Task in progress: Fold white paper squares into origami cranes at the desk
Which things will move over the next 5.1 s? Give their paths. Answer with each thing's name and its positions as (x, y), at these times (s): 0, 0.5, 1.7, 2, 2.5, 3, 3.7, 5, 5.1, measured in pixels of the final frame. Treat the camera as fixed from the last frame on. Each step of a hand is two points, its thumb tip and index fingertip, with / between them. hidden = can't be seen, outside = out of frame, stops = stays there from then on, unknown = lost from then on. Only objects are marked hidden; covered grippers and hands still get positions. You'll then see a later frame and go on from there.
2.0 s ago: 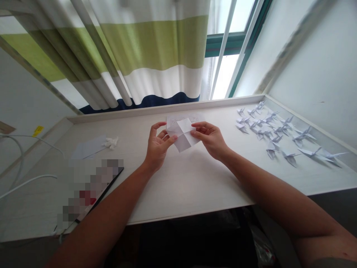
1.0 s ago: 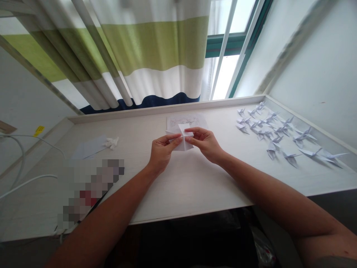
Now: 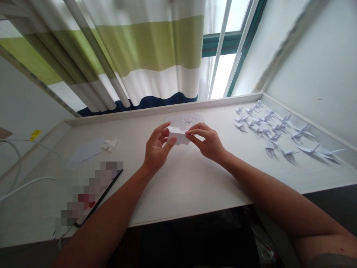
white origami paper: (178, 136) (178, 136) (177, 139) (178, 139) (178, 139) (180, 142) (180, 145) (186, 146) (186, 146)
left hand: (178, 139)/(171, 123) (179, 139)/(175, 131) (183, 140)/(182, 138) (185, 142)/(182, 140) (183, 141)/(183, 138) (183, 141)/(180, 142) (184, 142)/(176, 139) (194, 149)/(194, 154) (193, 149)/(193, 154)
right hand: (186, 136)/(183, 137) (184, 138)/(182, 133) (184, 139)/(182, 141) (184, 140)/(183, 144) (184, 139)/(183, 142) (184, 141)/(183, 143) (183, 142)/(183, 142) (181, 140)/(185, 146) (182, 139)/(186, 144)

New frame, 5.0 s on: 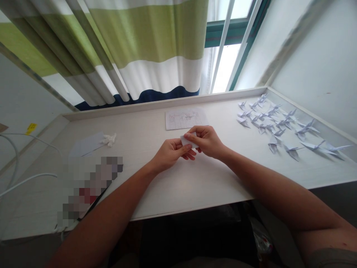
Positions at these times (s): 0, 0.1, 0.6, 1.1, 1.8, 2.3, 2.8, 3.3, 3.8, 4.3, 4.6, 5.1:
white origami paper: (187, 141) (187, 141) (188, 145) (183, 135) (181, 135) (181, 138) (181, 141) (182, 147) stops
left hand: (195, 145)/(196, 149) (195, 144)/(195, 149) (194, 145)/(192, 156) (186, 133)/(186, 142) (183, 135)/(182, 133) (182, 137)/(185, 134) (184, 138)/(185, 136) (182, 145)/(184, 143) (183, 152)/(185, 156) (182, 154)/(183, 158) (181, 151)/(183, 155) (180, 154)/(180, 157)
right hand: (183, 135)/(187, 141) (183, 134)/(187, 139) (182, 137)/(189, 144) (184, 134)/(192, 146) (183, 142)/(180, 137) (184, 146)/(182, 143) (186, 147)/(182, 145) (189, 150)/(185, 152) (188, 152)/(185, 153) (186, 148)/(185, 151) stops

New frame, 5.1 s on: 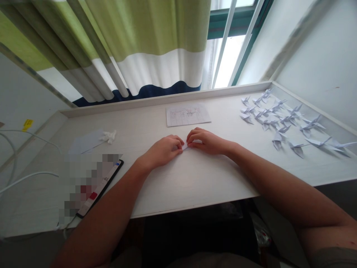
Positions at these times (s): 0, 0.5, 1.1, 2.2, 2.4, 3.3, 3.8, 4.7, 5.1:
left hand: (182, 151)/(182, 154) (176, 153)/(183, 156) (182, 161)/(187, 152) (184, 161)/(190, 156) (185, 160)/(189, 155) stops
right hand: (188, 145)/(188, 149) (187, 144)/(189, 147) (190, 143)/(192, 145) (189, 144)/(192, 145) (189, 143)/(191, 144) (188, 143)/(191, 144) (188, 143)/(190, 144) (189, 141)/(189, 136) (189, 140)/(188, 137)

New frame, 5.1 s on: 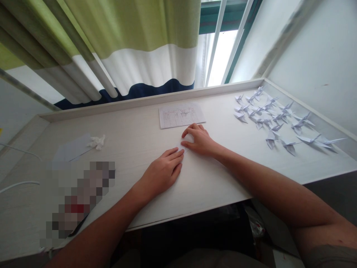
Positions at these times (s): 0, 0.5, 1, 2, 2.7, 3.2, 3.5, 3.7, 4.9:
left hand: (181, 163)/(187, 156) (182, 164)/(187, 157) (181, 165)/(187, 157) (181, 166)/(186, 157) (180, 165)/(186, 157) (171, 155)/(179, 149) (176, 158)/(179, 155) (177, 159)/(179, 159) (177, 158)/(181, 154)
right hand: (183, 142)/(183, 138) (186, 143)/(187, 145) (185, 139)/(188, 140) (183, 142)/(186, 140) (185, 139)/(184, 142) (181, 150)/(183, 151) (181, 150)/(182, 153) (182, 152)/(180, 154) (184, 157)/(178, 157)

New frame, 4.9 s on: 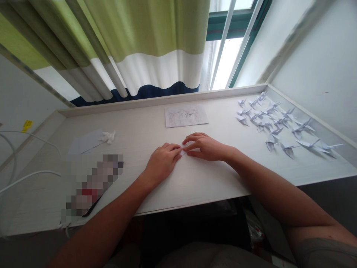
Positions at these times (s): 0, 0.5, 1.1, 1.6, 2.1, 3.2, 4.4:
left hand: (180, 155)/(184, 152) (180, 157)/(182, 151) (180, 156)/(184, 153) (178, 151)/(183, 153) (176, 154)/(180, 150) (175, 151)/(176, 149) (175, 150)/(178, 149)
right hand: (188, 154)/(182, 155) (183, 153)/(182, 155) (181, 152)/(180, 155) (182, 152)/(183, 154) (181, 150)/(183, 152) stops

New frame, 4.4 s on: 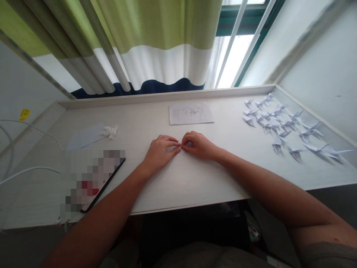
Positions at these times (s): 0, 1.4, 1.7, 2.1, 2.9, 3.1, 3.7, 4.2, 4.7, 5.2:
left hand: (179, 148)/(181, 147) (180, 148)/(181, 148) (180, 148)/(180, 148) (180, 148)/(180, 148) (180, 148)/(180, 148) (179, 148)/(180, 148) (181, 150)/(178, 141) (178, 144)/(176, 147) (186, 143)/(184, 145) (182, 140)/(184, 145)
right hand: (183, 146)/(183, 149) (183, 146)/(183, 149) (184, 146)/(183, 148) (183, 146)/(183, 148) (184, 146)/(184, 140) (188, 143)/(187, 138) (186, 146)/(184, 142) (187, 153)/(185, 147) (184, 142)/(189, 139) (183, 142)/(188, 138)

